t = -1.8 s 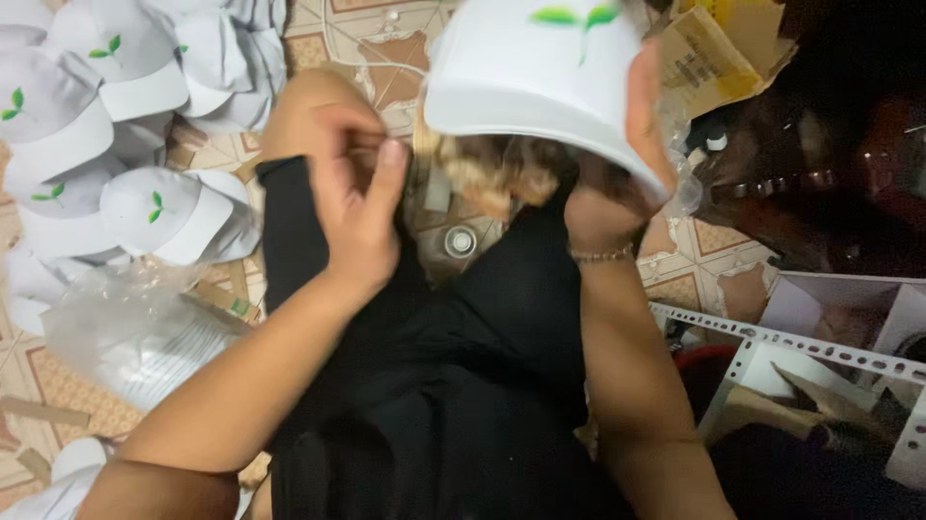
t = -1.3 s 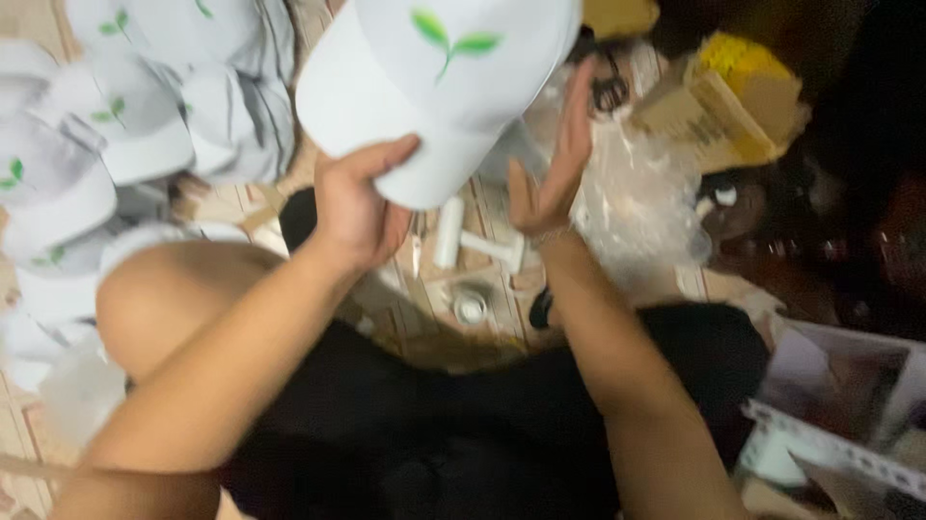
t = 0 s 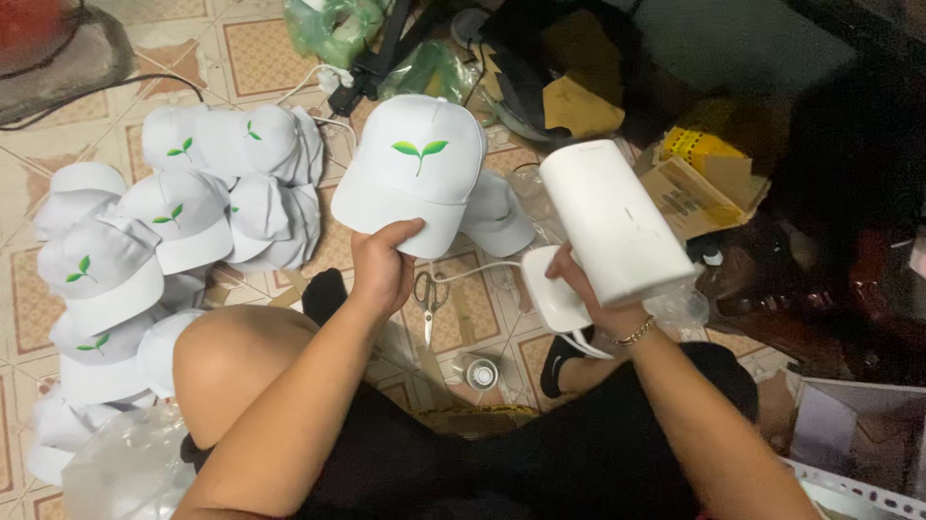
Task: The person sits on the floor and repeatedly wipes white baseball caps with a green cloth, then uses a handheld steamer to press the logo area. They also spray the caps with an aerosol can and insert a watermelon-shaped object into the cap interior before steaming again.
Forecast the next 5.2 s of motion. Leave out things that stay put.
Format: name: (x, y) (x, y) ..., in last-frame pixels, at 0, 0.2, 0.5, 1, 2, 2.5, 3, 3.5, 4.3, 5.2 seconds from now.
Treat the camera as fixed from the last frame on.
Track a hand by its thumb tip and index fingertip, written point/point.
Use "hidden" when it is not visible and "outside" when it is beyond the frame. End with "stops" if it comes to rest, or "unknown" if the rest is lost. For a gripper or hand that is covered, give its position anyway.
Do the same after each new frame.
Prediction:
white cap with green sprout logo: (411, 170) (422, 174) (437, 170) (442, 166) (487, 176) (563, 199) (583, 192) (582, 189) (604, 205) (605, 210)
white handheld steamer: (608, 231) (585, 244) (548, 223) (539, 220) (580, 236) (619, 274) (671, 272) (652, 268) (644, 292) (707, 284)
left hand: (416, 223)/(406, 192) (430, 228)/(417, 193) (448, 233)/(443, 206) (455, 238)/(449, 209) (484, 241)/(479, 208) (547, 254)/(553, 225) (565, 251)/(572, 218) (560, 243)/(563, 215) (579, 250)/(585, 220) (551, 229)/(569, 209)
right hand: (555, 267)/(554, 265) (544, 257)/(542, 251) (514, 246)/(519, 270) (506, 245)/(508, 267) (538, 262)/(536, 263) (596, 283)/(595, 282) (617, 283)/(615, 283) (614, 279)/(610, 280) (618, 297)/(618, 296) (640, 303)/(637, 303)

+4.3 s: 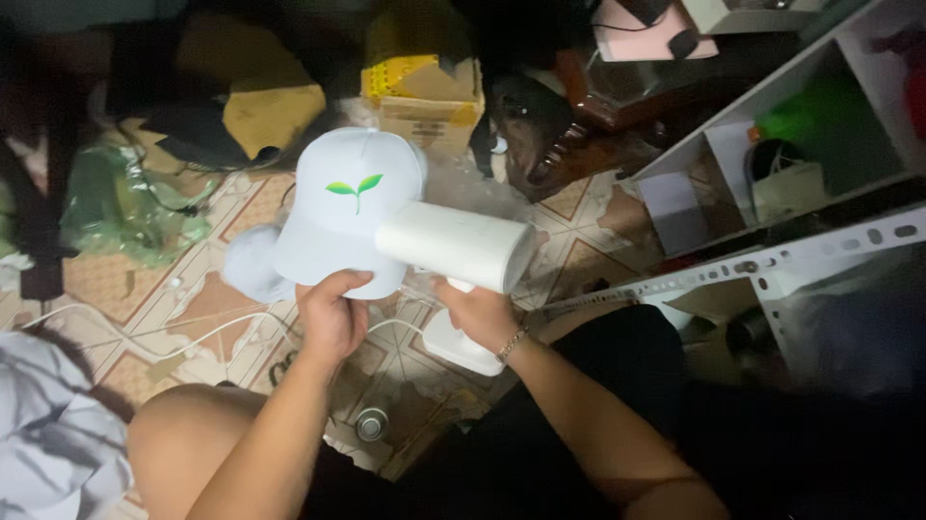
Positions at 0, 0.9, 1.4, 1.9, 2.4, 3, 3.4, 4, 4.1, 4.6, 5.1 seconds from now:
white cap with green sprout logo: (350, 209) (358, 209) (339, 237) (336, 246) (350, 244) (375, 267) (377, 306) (366, 331) (365, 340) (366, 356) (366, 347)
white handheld steamer: (457, 253) (504, 201) (486, 237) (486, 224) (449, 258) (476, 215) (490, 218) (485, 226) (468, 242) (482, 271) (481, 244)
bright green cloth: hidden hidden hidden hidden (316, 197) (347, 211) (380, 237) hidden hidden hidden hidden
brown patterned cloth: hidden hidden hidden hidden (300, 237) (323, 248) (348, 257) (349, 277) (355, 279) stops
left hand: (362, 275)/(348, 235) (316, 281)/(325, 235) (284, 312)/(301, 254) (324, 327)/(326, 303) (354, 308)/(355, 288) (358, 323)/(362, 302) (321, 351)/(338, 333) (297, 373)/(316, 349) (302, 377)/(322, 353) (303, 385)/(324, 367) (300, 382)/(322, 361)
right hand: (445, 268)/(448, 262) (469, 255)/(469, 254) (472, 263)/(470, 259) (472, 270)/(467, 262) (452, 275)/(451, 258) (466, 269)/(468, 244) (498, 269)/(505, 257) (494, 278)/(485, 255) (490, 279)/(483, 254) (495, 296)/(480, 261) (493, 286)/(491, 257)

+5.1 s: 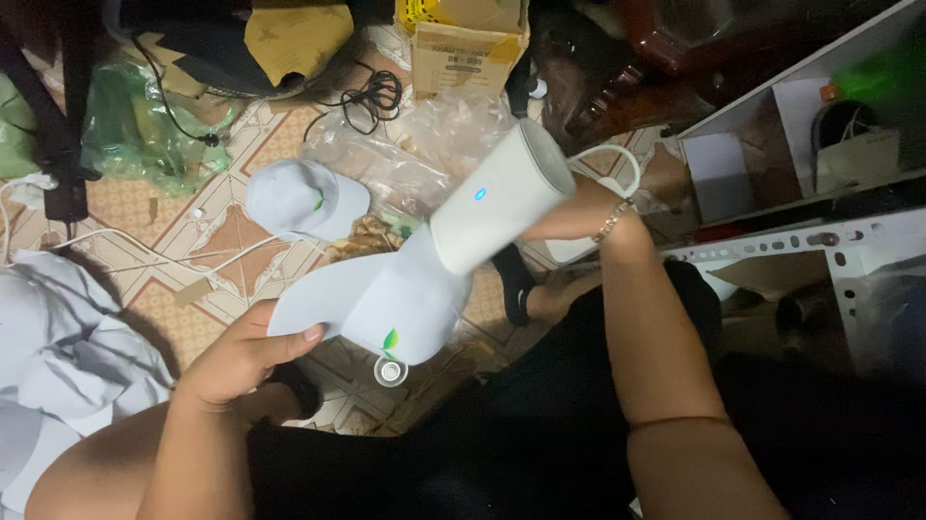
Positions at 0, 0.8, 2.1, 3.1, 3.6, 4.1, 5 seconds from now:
white cap with green sprout logo: (383, 300) (336, 238) (352, 189) (345, 189) (335, 199) (338, 199) (319, 191)
white handheld steamer: (502, 199) (533, 165) (530, 191) (495, 207) (479, 212) (493, 179) (463, 216)
left hand: (317, 333)/(338, 313) (248, 286)/(263, 246) (288, 268)/(310, 217) (297, 270)/(312, 212) (321, 271)/(329, 219) (347, 274)/(336, 234) (321, 273)/(318, 216)
right hand: (513, 244)/(511, 214) (520, 217)/(530, 217) (507, 225)/(504, 217) (482, 230)/(483, 227) (469, 234)/(469, 217) (464, 228)/(464, 208) (454, 223)/(456, 221)

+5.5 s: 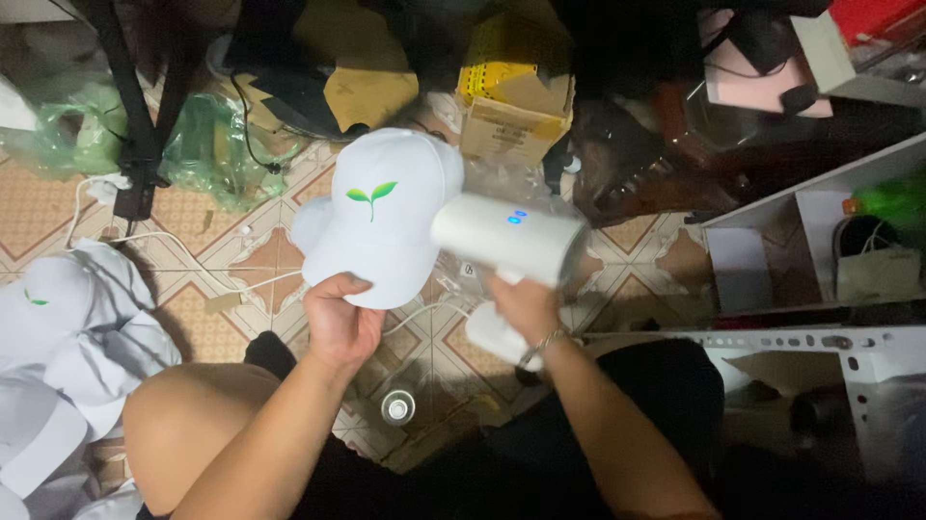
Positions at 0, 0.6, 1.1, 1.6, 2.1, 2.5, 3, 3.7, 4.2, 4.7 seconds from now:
white cap with green sprout logo: (383, 214) (392, 211) (385, 206) (374, 242) (386, 295) (414, 326) (408, 358) (360, 331) (233, 231) (247, 240)
white handheld steamer: (509, 246) (515, 248) (522, 232) (580, 225) (551, 260) (542, 251) (513, 279) (518, 260) (496, 252) (459, 251)
brown patterned cloth: hidden hidden hidden hidden hidden (418, 261) (398, 263) (368, 264) hidden hidden
left hand: (362, 276)/(371, 233) (349, 274)/(366, 227) (335, 278)/(352, 225) (276, 315)/(311, 248) (305, 339)/(342, 275) (339, 352)/(371, 312) (329, 375)/(361, 339) (280, 361)/(302, 314) (200, 282)/(172, 247) (214, 291)/(205, 265)
right hand: (486, 271)/(489, 281) (501, 265)/(503, 265) (517, 241)/(519, 233) (546, 271)/(542, 264) (541, 297)/(542, 272) (545, 302)/(543, 281) (533, 313)/(520, 283) (525, 297)/(525, 276) (476, 277)/(484, 263) (465, 279)/(473, 258)

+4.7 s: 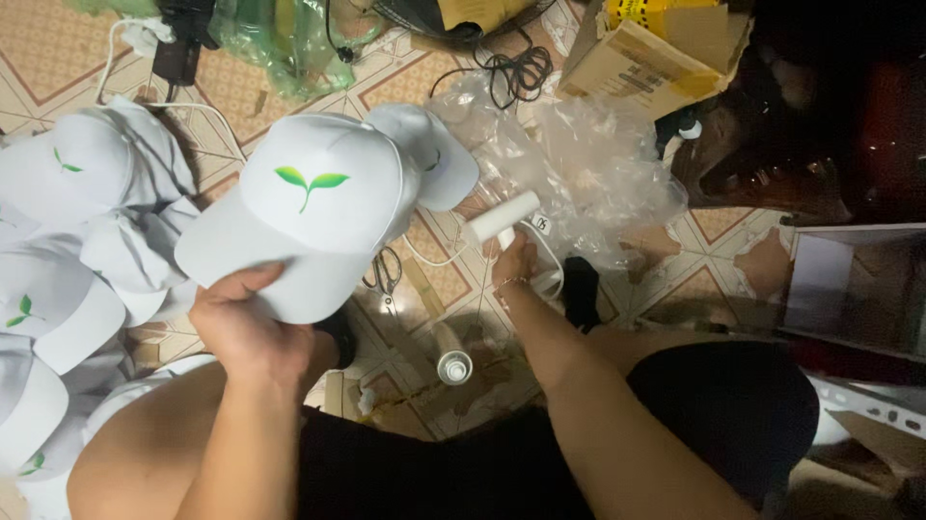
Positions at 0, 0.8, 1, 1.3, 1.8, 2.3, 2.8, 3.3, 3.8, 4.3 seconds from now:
white cap with green sprout logo: (304, 209) (369, 198) (422, 211) (616, 464) (556, 476) (554, 452) (640, 333) (651, 309) (368, 227) (348, 220)
white handheld steamer: (503, 220) (491, 225) (518, 254) stops
silver aerosol can: (451, 361) (451, 361) (451, 361) (451, 361) (451, 361) (451, 361) (451, 361) (451, 361) (451, 361) (480, 318)
bright green cloth: hidden hidden hidden hidden outside outside (235, 498) (348, 265) hidden hidden
brown patterned cloth: hidden hidden hidden hidden outside outside outside (389, 395) (387, 453) (387, 453)
watermelon-shaped plush: hidden hidden hidden hidden (498, 431) (494, 484) (281, 422) (372, 235) (447, 254) (447, 254)
yellow and gray cloth: hidden hidden hidden hidden hidden (480, 344) (518, 302) (472, 303) stops
left hand: (264, 272)/(251, 232) (331, 267)/(321, 210) (406, 287)/(358, 226) outside/(550, 512) outside outside outside (382, 273)/(306, 235) (316, 280)/(329, 218) (265, 269)/(309, 195)
right hand: (506, 252)/(518, 231) (506, 238)/(520, 211) (518, 271)/(525, 232) (563, 519)/(599, 504) (633, 476)/(580, 439) (619, 434)/(591, 405) (691, 355)/(681, 329) (721, 367)/(710, 311) (477, 295)/(467, 258) (467, 342)/(469, 290)

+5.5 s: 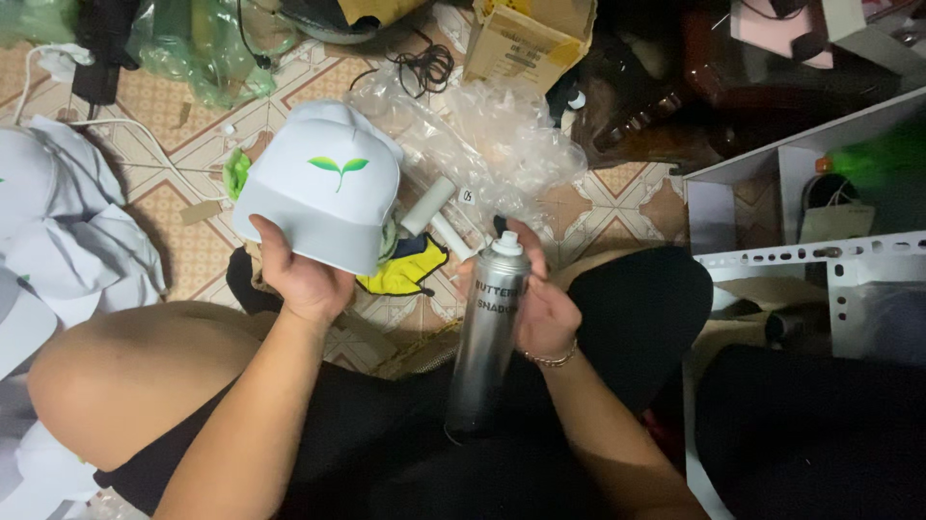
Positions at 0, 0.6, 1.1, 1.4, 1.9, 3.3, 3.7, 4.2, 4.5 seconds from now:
white cap with green sprout logo: (321, 185) (317, 183) (321, 185) (336, 183) (343, 186) (380, 178) (383, 184) (251, 161) (219, 171)
silver aerosol can: (488, 335) (487, 336) (474, 332) (495, 275) (472, 241) (478, 217) (481, 222) (446, 256) (406, 298)
left hand: (251, 217)/(298, 166) (234, 230)/(287, 147) (229, 230)/(290, 143) (245, 231)/(313, 160) (247, 232)/(319, 162) (399, 276)/(409, 228) (404, 276)/(411, 226) (251, 210)/(253, 167) (212, 212)/(203, 171)
right hand: (525, 280)/(504, 240) (540, 292)/(511, 243) (496, 296)/(487, 236) (462, 252)/(502, 193) (438, 243)/(452, 200) (433, 208)/(444, 142) (441, 216)/(459, 151) (426, 255)/(438, 209) (404, 319)/(389, 289)

